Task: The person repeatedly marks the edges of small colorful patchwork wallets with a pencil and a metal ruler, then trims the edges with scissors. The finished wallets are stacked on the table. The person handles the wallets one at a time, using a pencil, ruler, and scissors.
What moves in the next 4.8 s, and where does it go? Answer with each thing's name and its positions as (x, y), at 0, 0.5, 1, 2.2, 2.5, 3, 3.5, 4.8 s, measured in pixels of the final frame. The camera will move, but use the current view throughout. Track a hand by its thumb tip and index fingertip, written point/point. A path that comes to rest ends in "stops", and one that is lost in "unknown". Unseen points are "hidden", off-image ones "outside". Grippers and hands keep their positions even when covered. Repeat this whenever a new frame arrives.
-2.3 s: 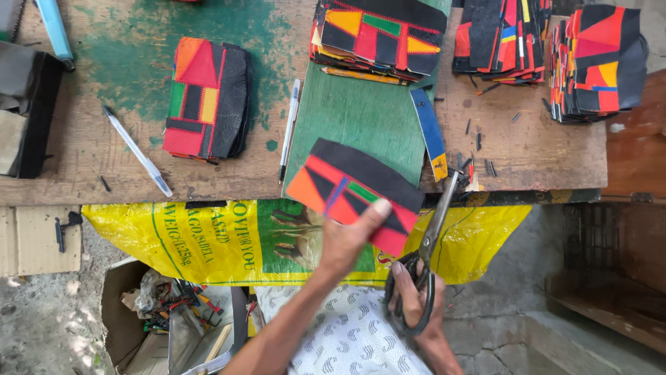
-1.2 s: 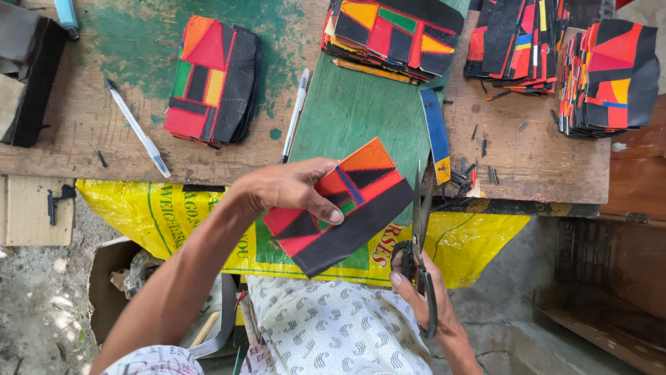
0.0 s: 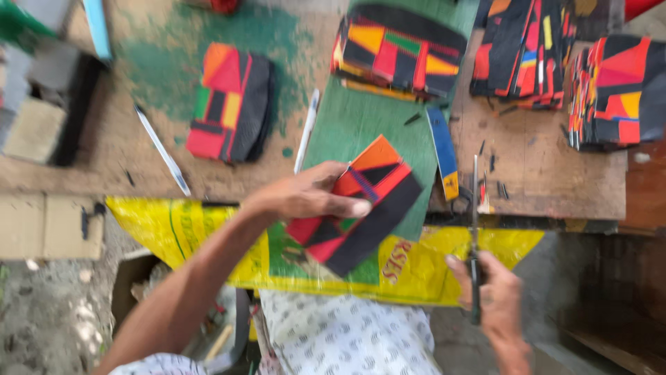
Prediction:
black-handled scissors: (475, 248) (520, 197) (540, 180) (585, 199) (509, 242) (487, 236) (500, 235) (518, 176)
patchwork wallet with blue stripe and black triangles: (354, 205) (401, 70) (401, 70) (412, 76) (398, 151) (390, 196) (397, 90) (402, 77)
patchwork wallet with yellow, black and green bars: (229, 103) (229, 103) (229, 103) (229, 103) (229, 103) (229, 103) (229, 103) (218, 128)
blue and yellow ruler: (443, 152) (443, 152) (443, 152) (443, 152) (443, 152) (443, 152) (443, 152) (439, 174)
left hand: (365, 209)/(374, 196) (360, 153)/(355, 145) (371, 176)/(392, 142) (436, 87)/(461, 58) (445, 147)/(450, 135) (432, 190)/(439, 175) (433, 65)/(453, 55) (231, 115)/(247, 66)
right hand: (451, 263)/(464, 275) (480, 227)/(511, 219) (493, 218)/(506, 202) (500, 262)/(497, 240) (426, 277)/(424, 281) (413, 263)/(407, 269) (442, 269)/(464, 278) (434, 201)/(451, 176)

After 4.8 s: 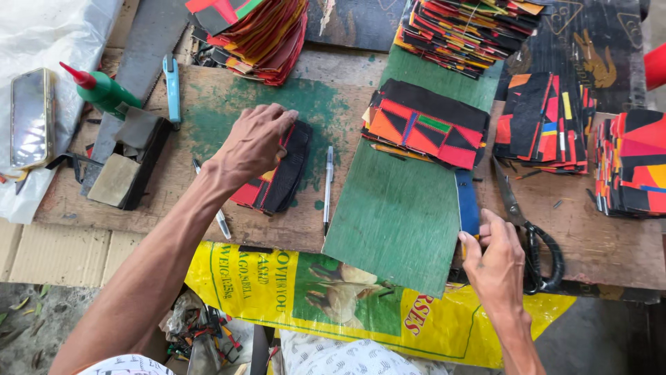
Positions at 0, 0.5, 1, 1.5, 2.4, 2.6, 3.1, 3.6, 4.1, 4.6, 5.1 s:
patchwork wallet with yellow, black and green bars: (268, 167) (370, 174) (389, 227) stops
blue and yellow ruler: (468, 210) (513, 214) (475, 211) (375, 151) (410, 197) (411, 195) (413, 191) (414, 191) (403, 189) (402, 188) (408, 188)
left hand: (279, 155)/(294, 115) (319, 149)/(319, 130) (351, 194)/(352, 168) (336, 159)/(342, 148) (383, 202)/(388, 192) (383, 202)/(387, 192) (383, 202)/(386, 192) (382, 202)/(386, 194) (356, 190)/(367, 186) (360, 194)/(367, 188) (361, 194)/(369, 188)
right hand: (467, 235)/(484, 211) (511, 234)/(510, 228) (490, 237)/(499, 223) (414, 272)/(447, 209) (426, 264)/(436, 246) (414, 264)/(416, 251) (387, 254)/(401, 223) (385, 254)/(401, 223) (374, 251)/(399, 215) stops

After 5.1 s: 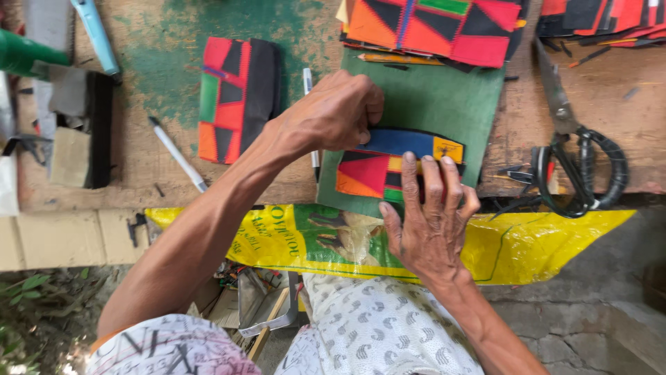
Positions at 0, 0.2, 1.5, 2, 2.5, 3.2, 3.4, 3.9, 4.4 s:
white ballpoint pen: (311, 123) (311, 123) (311, 123) (277, 79) (509, 110) (521, 130) (515, 117) (367, 64) (300, 102)
yellow pencil: (401, 59) (401, 59) (401, 59) (401, 59) (401, 59) (401, 59) (401, 59) (401, 59) (414, 76)
left hand: (356, 130)/(366, 120) (355, 129)/(367, 119) (325, 110)/(327, 98) (301, 121)/(286, 124) (474, 147)/(487, 136) (472, 144)/(498, 129) (464, 141)/(491, 124) (339, 122)/(341, 107) (380, 95)/(387, 74)
right hand: (382, 204)/(409, 157) (384, 201)/(411, 156) (363, 199)/(374, 147) (359, 195)/(374, 146) (362, 200)/(380, 158) (365, 198)/(382, 150) (364, 199)/(383, 153) (362, 198)/(380, 149) (361, 196)/(380, 146)

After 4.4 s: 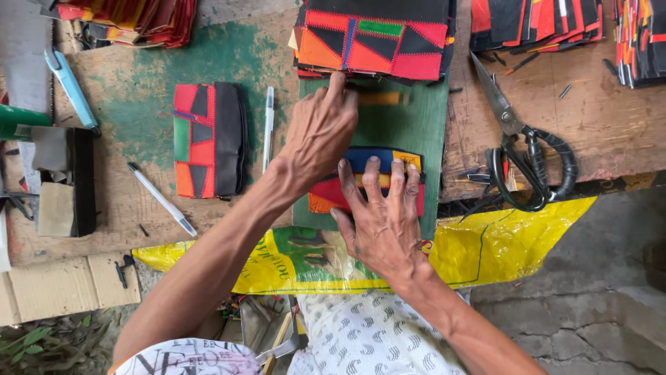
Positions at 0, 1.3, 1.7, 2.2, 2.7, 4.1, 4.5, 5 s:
blue and yellow ruler: (368, 161) (368, 163) (367, 167) (355, 169) (353, 170) (361, 163) (363, 168) (370, 167)
yellow pencil: (369, 98) (410, 126) (369, 124) (296, 144) (279, 144) (298, 152) (317, 163) (405, 136)
left hand: (342, 119)/(346, 100) (390, 156)/(396, 138) (355, 156)/(359, 142) (306, 155)/(305, 147) (294, 159)/(295, 149) (318, 165)/(316, 156) (333, 174)/(325, 166) (398, 167)/(413, 151)
right hand: (336, 213)/(345, 165) (335, 213)/(351, 176) (335, 216)/(346, 175) (334, 218)/(336, 168) (333, 217)/(334, 168) (335, 215)/(338, 165) (335, 218)/(339, 167) (344, 221)/(353, 177)

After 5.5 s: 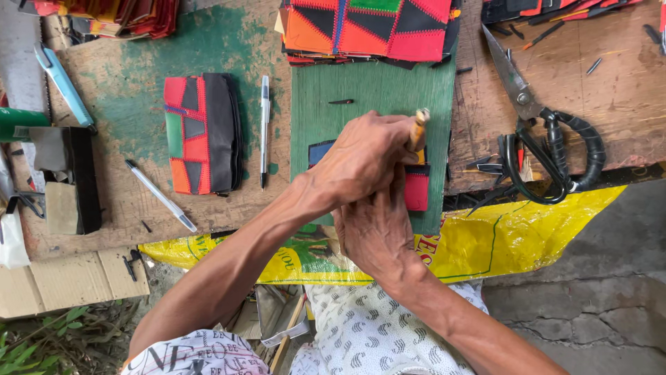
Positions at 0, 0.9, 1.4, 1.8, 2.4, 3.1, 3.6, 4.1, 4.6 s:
patchwork wallet with yellow, black and green bars: (368, 175) (368, 175) (368, 175) (368, 175) (368, 175) (368, 175) (368, 175) (374, 40) (343, 19)
blue and yellow ruler: (366, 153) (418, 140) (407, 145) (411, 140) (436, 144) (418, 175) stops
yellow pencil: (418, 132) (246, 158) (274, 158) (285, 155) (370, 139) (435, 132) (336, 115) outside outside
left hand: (403, 160)/(417, 140) (287, 157)/(284, 151) (309, 156)/(305, 153) (314, 159)/(309, 158) (402, 151)/(397, 142) (384, 155)/(396, 138) (327, 147)/(316, 124) outside outside
right hand: (334, 211)/(342, 171) (431, 166)/(439, 138) (421, 170)/(439, 137) (423, 169)/(440, 134) (425, 167)/(442, 130) (503, 176)/(506, 148) (547, 179)/(566, 150) (546, 181)/(561, 141) (424, 125)/outside

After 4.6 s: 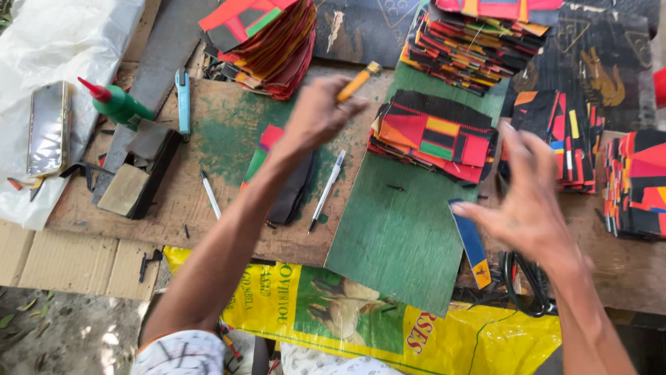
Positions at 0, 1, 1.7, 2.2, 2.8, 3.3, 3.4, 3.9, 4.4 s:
patchwork wallet with purple stripe and green edge patch: (276, 172) (276, 172) (268, 175) (392, 239) (399, 238) stops
blue and yellow ruler: (470, 243) (470, 243) (470, 243) (472, 240) (444, 224) (411, 214) (411, 215) (413, 218) (416, 218)
yellow pencil: (354, 85) (324, 88) (275, 128) (344, 212) (429, 210) (391, 193) stops
left hand: (368, 101)/(356, 93) (331, 106)/(335, 90) (264, 138)/(261, 137) (356, 232)/(344, 230) (406, 219)/(407, 200) (383, 210)/(381, 202) stops
right hand: (459, 216)/(510, 129) (503, 169)/(507, 159) (479, 307)/(476, 289) (480, 273)/(495, 250) (465, 253)/(475, 232) (390, 276)/(397, 246) stops

